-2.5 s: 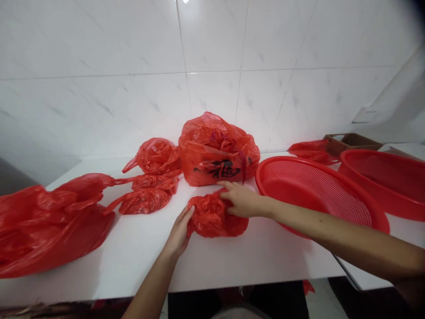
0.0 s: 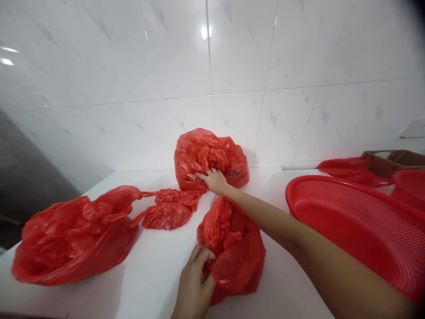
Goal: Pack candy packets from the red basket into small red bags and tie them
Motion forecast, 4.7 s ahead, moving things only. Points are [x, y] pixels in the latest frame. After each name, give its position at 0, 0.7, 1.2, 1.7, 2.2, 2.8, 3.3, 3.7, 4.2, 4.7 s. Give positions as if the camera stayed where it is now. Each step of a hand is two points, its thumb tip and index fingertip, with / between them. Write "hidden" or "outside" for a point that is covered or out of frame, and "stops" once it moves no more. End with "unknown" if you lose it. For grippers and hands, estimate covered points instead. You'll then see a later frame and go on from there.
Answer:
bundle of small red plastic bags: [232, 252] [240, 226] [254, 214] [263, 178] [234, 170] [242, 182] [239, 190] [223, 165] [231, 173] [231, 173]
large red bag with black print: [211, 160] [161, 164] stops
small red plastic bag: hidden hidden hidden hidden hidden hidden hidden [271, 195] [246, 246] [241, 239]
red plastic mesh basket: [411, 190] [411, 190] [411, 190] [411, 190] [411, 190] [411, 190] [411, 190] [411, 190] [411, 190] outside
left hand: [214, 269]/[216, 270] [229, 247]/[216, 219] [242, 243]/[240, 222] [264, 192]/[260, 186] [225, 177]/[222, 172] [231, 193]/[228, 184] [232, 200]/[228, 187] [232, 174]/[225, 165] [229, 221]/[227, 219] [231, 236]/[212, 214]
right hand: [205, 180]/[197, 174] [247, 236]/[241, 218] [277, 198]/[272, 198] [296, 256]/[288, 248] [289, 273]/[282, 272] [243, 188]/[239, 181] [253, 176]/[251, 179] [346, 170]/[335, 176] [312, 219]/[307, 225] outside/[422, 295]

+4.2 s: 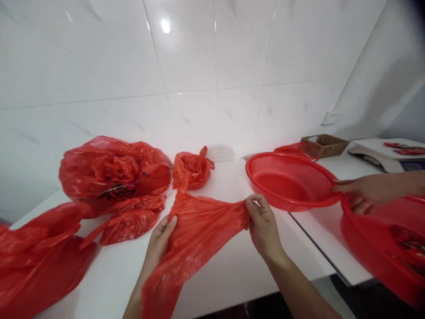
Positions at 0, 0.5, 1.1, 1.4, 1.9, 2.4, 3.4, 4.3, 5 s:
small red plastic bag: [197, 235] [202, 230] [200, 229] [203, 224] [210, 225] [209, 219] [223, 225] [213, 227] [246, 257]
red plastic mesh basket: [390, 248] [396, 250] [326, 202] stops
handful of red candy packets: hidden hidden [291, 205] [291, 205] [291, 205] [291, 205] [291, 205] [291, 205] [285, 189]
left hand: [183, 216]/[186, 214] [191, 229]/[173, 213] [203, 286]/[188, 249] [194, 262]/[194, 256] [189, 245]/[189, 246] [185, 252]/[186, 255] unknown
right hand: [246, 199]/[246, 205] [327, 256]/[323, 236] [218, 229]/[216, 213] [224, 246]/[211, 237] [227, 242]/[214, 241] [230, 218]/[228, 221] [246, 214]/[236, 194] [246, 233]/[237, 223] unknown

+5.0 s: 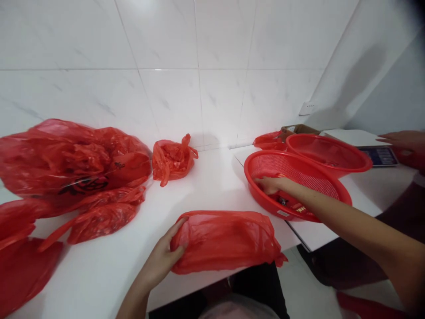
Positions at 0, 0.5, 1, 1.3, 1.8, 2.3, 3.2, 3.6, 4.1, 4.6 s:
small red plastic bag: [226, 240] [226, 241] [221, 234] [218, 234] [223, 234] [221, 234] stops
handful of red candy packets: [263, 175] [261, 167] [222, 222] [220, 222] [222, 230] stops
red and black candy packets: [283, 201] [283, 201] [283, 201] [283, 201] [275, 196] [265, 180] [207, 238] stops
red and gold candy packets: [299, 208] [299, 208] [299, 208] [299, 208] [299, 208] [299, 208] [299, 208] [284, 178] [269, 175] [218, 227]
left hand: [186, 240]/[187, 217] [188, 248]/[185, 225] [194, 239]/[187, 218] [193, 244]/[185, 220] [195, 246]/[188, 222] [194, 247]/[184, 222] [191, 245]/[181, 223] stops

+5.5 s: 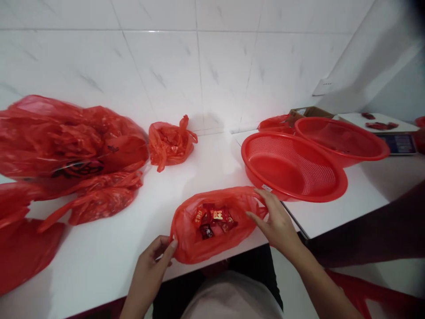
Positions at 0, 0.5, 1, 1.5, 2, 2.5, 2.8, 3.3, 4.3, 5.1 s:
small red plastic bag: [216, 224] hidden hidden hidden [186, 252] [185, 231] [188, 237] [195, 224] [191, 219] [78, 249]
left hand: [178, 240]/[176, 249] [96, 182]/[104, 166] unknown
right hand: [252, 212]/[254, 192] [261, 137]/[255, 126] [186, 186]/[165, 181] [191, 246]/[178, 244] [188, 198]/[181, 200] [221, 185]/[221, 192] [195, 200]/[201, 201] [205, 193]/[210, 195] [216, 186]/[218, 191] [217, 185]/[219, 184]

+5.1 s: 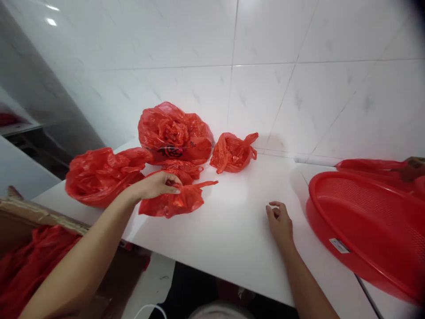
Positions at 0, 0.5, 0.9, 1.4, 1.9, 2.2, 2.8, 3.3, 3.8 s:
bundle of small red plastic bags: [233, 152] [233, 152] [236, 152] [248, 156] [245, 176] [248, 180] [250, 176] [248, 183] [245, 173]
small red plastic bag: [173, 201] [161, 196] stops
left hand: [180, 191]/[180, 191] [224, 164]/[226, 160] [243, 152]/[240, 148] [250, 138]/[247, 136] [253, 158]/[247, 160] [251, 173]/[248, 170] [247, 149]/[244, 141] [244, 167]/[246, 157] [256, 171]/[255, 162]
right hand: [268, 207]/[269, 207] [267, 206]/[268, 206] [269, 206]/[268, 207] [268, 205]/[268, 202] [258, 198]/[254, 188] [250, 198]/[251, 187] [259, 201]/[255, 190] [262, 179]/[268, 172] [342, 164]/[333, 155]

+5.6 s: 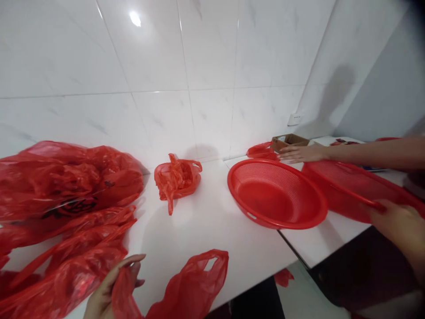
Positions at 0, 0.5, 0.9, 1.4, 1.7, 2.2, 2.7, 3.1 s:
small red plastic bag: hidden [190, 304] [170, 314] [171, 259] [181, 314] [212, 292] [220, 284] [230, 287]
handful of red candy packets: hidden hidden hidden [258, 210] [258, 210] [260, 200] [261, 195] [221, 240]

